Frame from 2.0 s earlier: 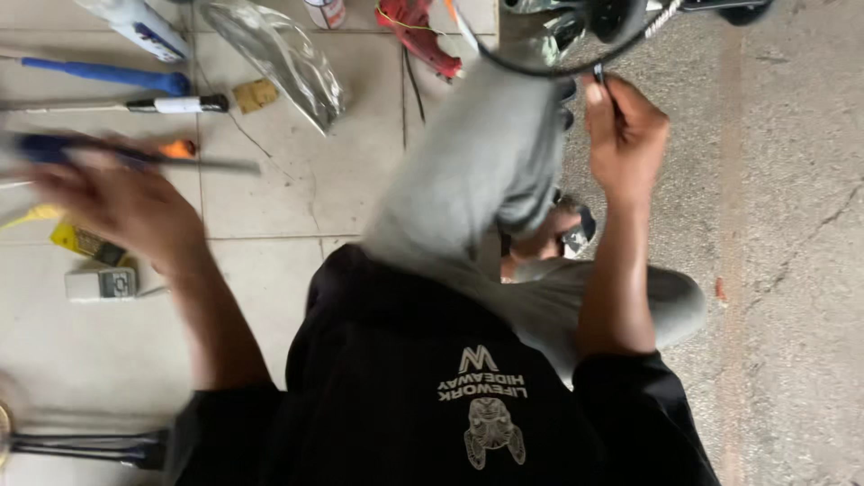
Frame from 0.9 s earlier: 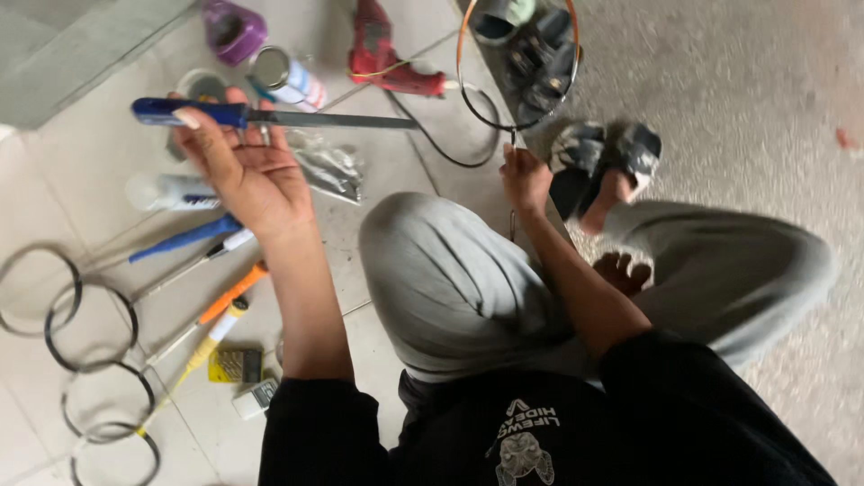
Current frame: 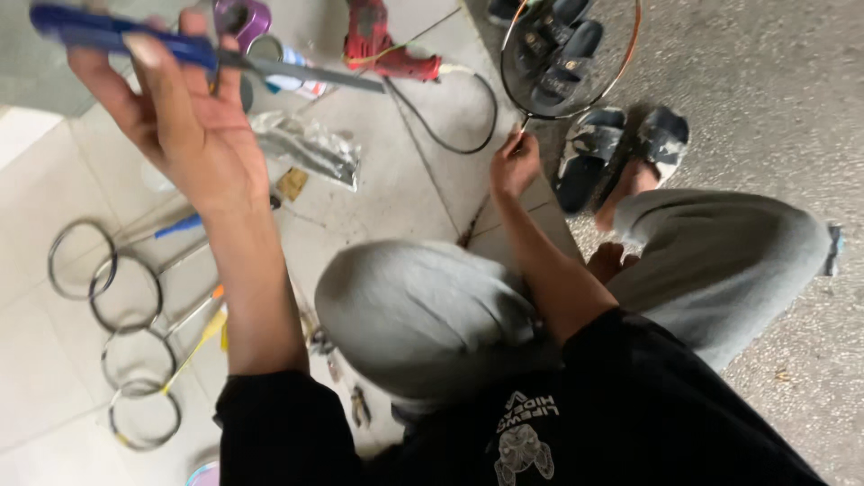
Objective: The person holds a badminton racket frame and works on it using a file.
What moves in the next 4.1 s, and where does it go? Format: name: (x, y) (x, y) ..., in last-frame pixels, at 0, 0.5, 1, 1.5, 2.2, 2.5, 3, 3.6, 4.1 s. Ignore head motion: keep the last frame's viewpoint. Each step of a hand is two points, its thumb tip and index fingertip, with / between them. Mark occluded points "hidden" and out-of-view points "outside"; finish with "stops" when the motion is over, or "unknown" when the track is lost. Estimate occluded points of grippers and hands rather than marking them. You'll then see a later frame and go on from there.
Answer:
metal file with blue handle: (216, 57) (412, 121) (571, 30) outside (691, 24) (710, 45) (652, 86) (613, 137) (635, 145)
black and orange badminton racket frame: (567, 57) (509, 125) (509, 125) (509, 125) (512, 127) (490, 150) (493, 154) (505, 161) (533, 166)
red electric drill: (378, 43) (378, 43) (368, 34) (369, 21) (374, 10) stops
left hand: (148, 53)/(94, 34) (399, 112)/(371, 100) (407, 44)/(351, 31) (371, 15)/outside (491, 74)/(516, 56) (502, 93)/(521, 88) (506, 103)/(519, 101) (514, 99)/(519, 88) (521, 103)/(545, 92)
right hand: (519, 131)/(514, 146) (523, 164)/(523, 153) (538, 44)/(540, 48) outside outside/(697, 19) (765, 35)/(728, 43) (667, 106)/(656, 89) (614, 162)/(633, 143) (635, 170)/(631, 170)

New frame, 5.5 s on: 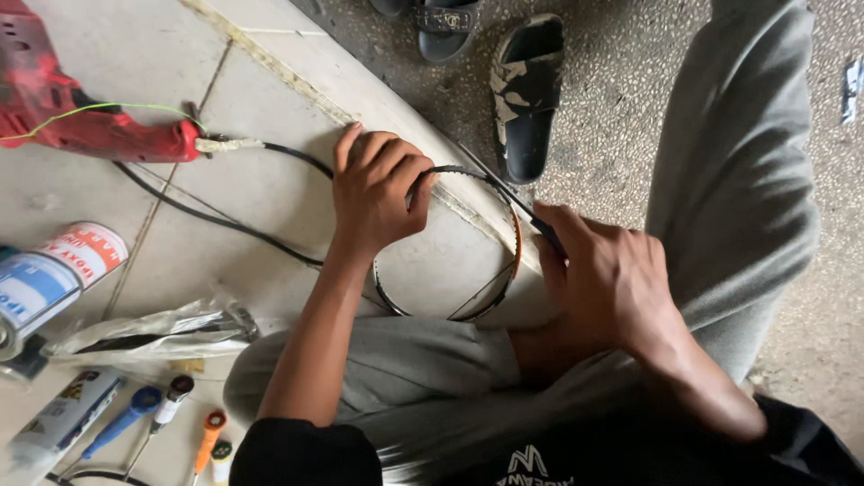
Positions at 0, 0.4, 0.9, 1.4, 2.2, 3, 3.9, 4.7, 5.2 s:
metal file with blue handle: (513, 198) (495, 182) (499, 190) (474, 176) (463, 170) (443, 160) (452, 161) (492, 171) (520, 188)
black and orange badminton racket frame: (447, 244) (441, 231) (431, 225) (425, 226) (418, 228) (417, 228) (428, 231) (454, 234) (455, 228)
right hand: (540, 241)/(536, 217) (520, 226)/(514, 201) (523, 226)/(517, 187) (513, 205)/(502, 194) (520, 195)/(506, 197) (497, 187)/(491, 195) (512, 194)/(493, 191) (522, 205)/(508, 197) (558, 216)/(533, 185)

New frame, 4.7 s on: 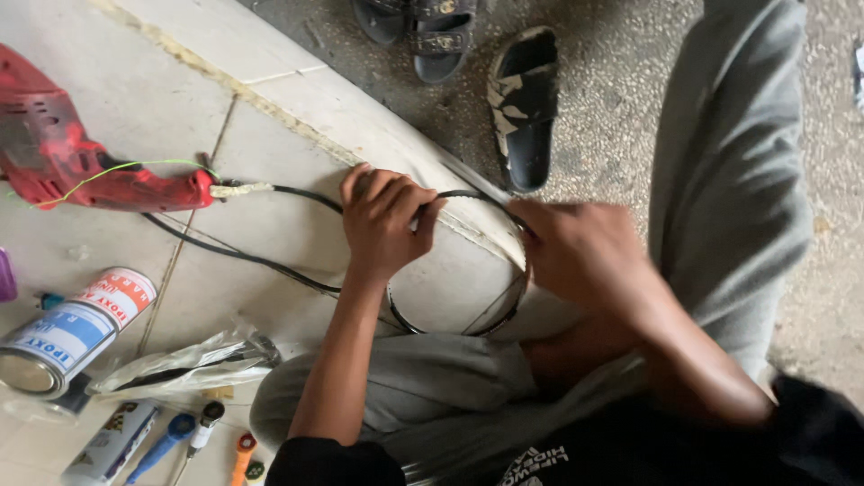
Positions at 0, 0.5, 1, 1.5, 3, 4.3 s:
metal file with blue handle: (493, 196) (522, 210) (507, 205) (466, 193) (506, 204) (523, 227)
right hand: (524, 226)/(511, 219) (561, 235)/(534, 205) (548, 236)/(532, 208) (506, 221)/(484, 209) (526, 246)/(524, 218) (547, 279)/(542, 243)

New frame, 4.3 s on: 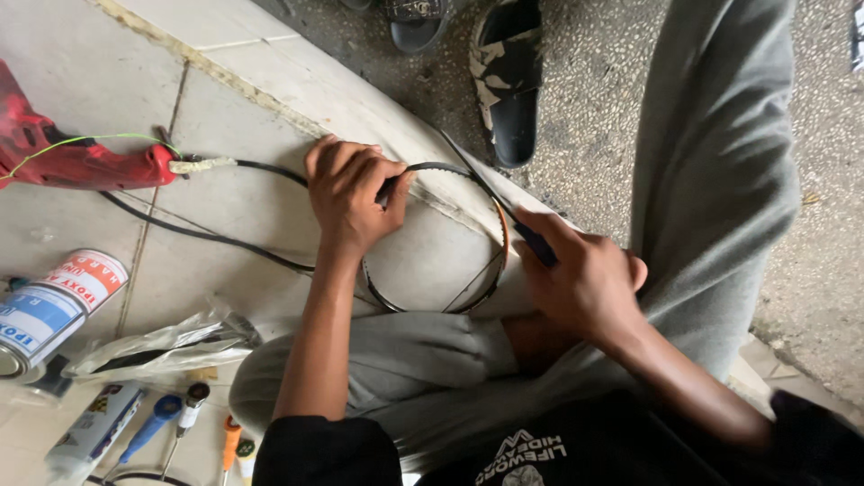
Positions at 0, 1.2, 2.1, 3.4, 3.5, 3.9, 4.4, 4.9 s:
metal file with blue handle: (499, 200) (467, 170) (434, 169) (602, 63) (613, 83) (483, 133) (308, 218) (212, 282)
left hand: (417, 172)/(403, 170) (412, 169)/(404, 171) (404, 163)/(396, 175) (406, 171)/(396, 162) (356, 154)/(357, 174) (431, 263)/(420, 204) (300, 252)/(349, 237) (216, 309)/(267, 277)
right hand: (525, 253)/(519, 217) (499, 215)/(487, 186) (474, 194)/(454, 165) (577, 126)/(573, 127) (571, 122)/(585, 142) (495, 224)/(495, 182) (408, 320)/(416, 253) (406, 310)/(408, 222)

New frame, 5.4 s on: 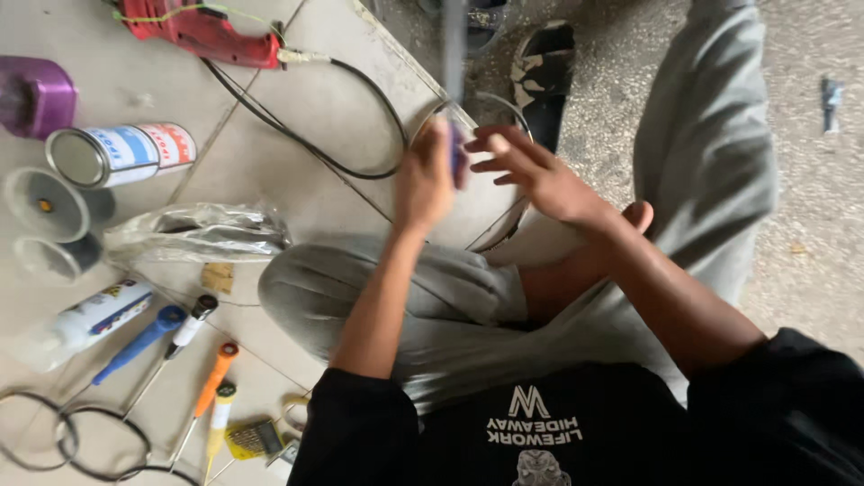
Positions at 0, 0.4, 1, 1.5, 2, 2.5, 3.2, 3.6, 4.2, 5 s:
metal file with blue handle: (454, 88) (568, 61) (598, 57) (568, 70) (573, 68) (655, 75) (537, 113) (538, 84) (533, 93) (513, 99)
left hand: (443, 122)/(464, 152) (511, 140)/(517, 170) (474, 142)/(502, 115) (433, 126)/(451, 132) (435, 94)/(435, 85) (469, 100)/(470, 92) (470, 99)/(461, 110) stops
right hand: (491, 133)/(475, 129) (535, 128)/(533, 108) (561, 120)/(584, 105) (557, 115)/(585, 93) (586, 112)/(593, 91) (631, 60)/(642, 60) (571, 137)/(540, 144) (556, 114)/(531, 120) (549, 143)/(541, 140) (542, 151)/(521, 153)

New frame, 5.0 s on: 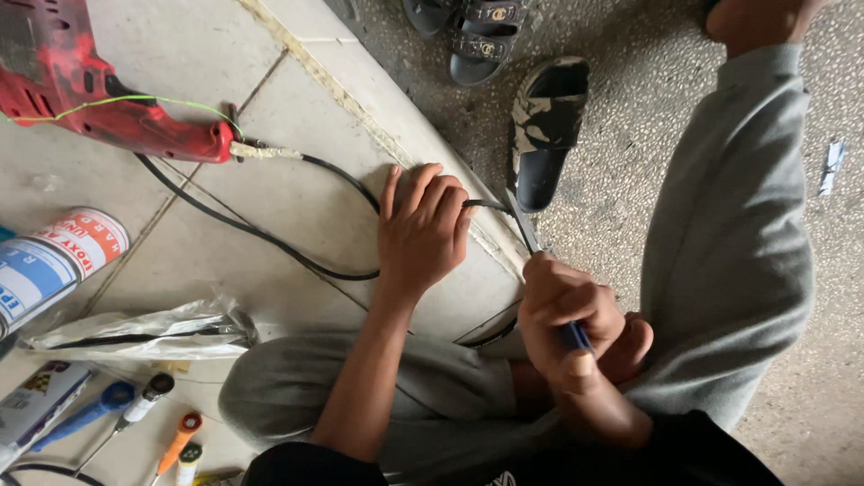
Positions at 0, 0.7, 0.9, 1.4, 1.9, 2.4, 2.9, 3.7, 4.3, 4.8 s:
metal file with blue handle: (539, 259) (513, 223) (514, 224) (524, 232) (532, 242) (516, 219) (505, 221) (519, 224) stops
right hand: (574, 360)/(541, 322) (541, 269)/(522, 262) (586, 340)/(551, 310) (555, 266)/(525, 254) (618, 329)/(558, 301) (582, 290)/(539, 270) (564, 254)/(520, 252) (562, 246)/(510, 231) (612, 308)/(544, 280) (591, 284)/(537, 262)

